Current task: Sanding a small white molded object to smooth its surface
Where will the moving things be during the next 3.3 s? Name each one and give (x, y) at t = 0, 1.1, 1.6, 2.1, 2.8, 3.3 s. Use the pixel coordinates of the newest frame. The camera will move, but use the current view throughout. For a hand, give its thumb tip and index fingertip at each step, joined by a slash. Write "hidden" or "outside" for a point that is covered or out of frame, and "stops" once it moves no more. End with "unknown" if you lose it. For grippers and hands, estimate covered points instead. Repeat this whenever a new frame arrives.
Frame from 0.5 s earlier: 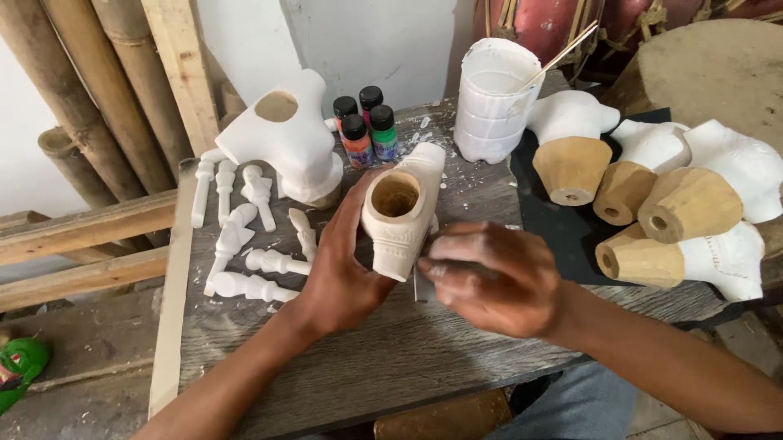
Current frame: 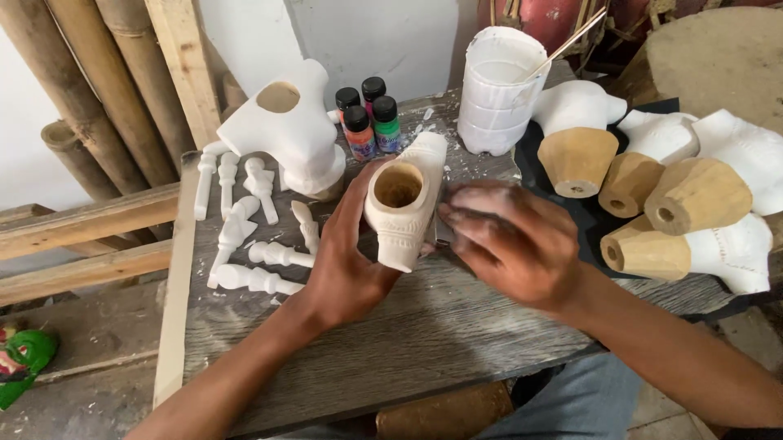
white carved puppet torso: (404, 204) (408, 209) (409, 211) (410, 213) (417, 220) (411, 218)
small piece of sandpaper: (440, 220) (426, 265) (439, 240) (459, 178) (488, 158) (483, 161)
left hand: (424, 242)/(393, 165) (422, 244)/(391, 169) (420, 241)/(399, 173) (433, 247)/(399, 170) (437, 254)/(402, 173) (432, 246)/(396, 169)
right hand: (440, 225)/(460, 222) (437, 269)/(443, 259) (447, 242)/(456, 233) (468, 183)/(464, 182) (480, 182)/(485, 191) (475, 183)/(490, 189)

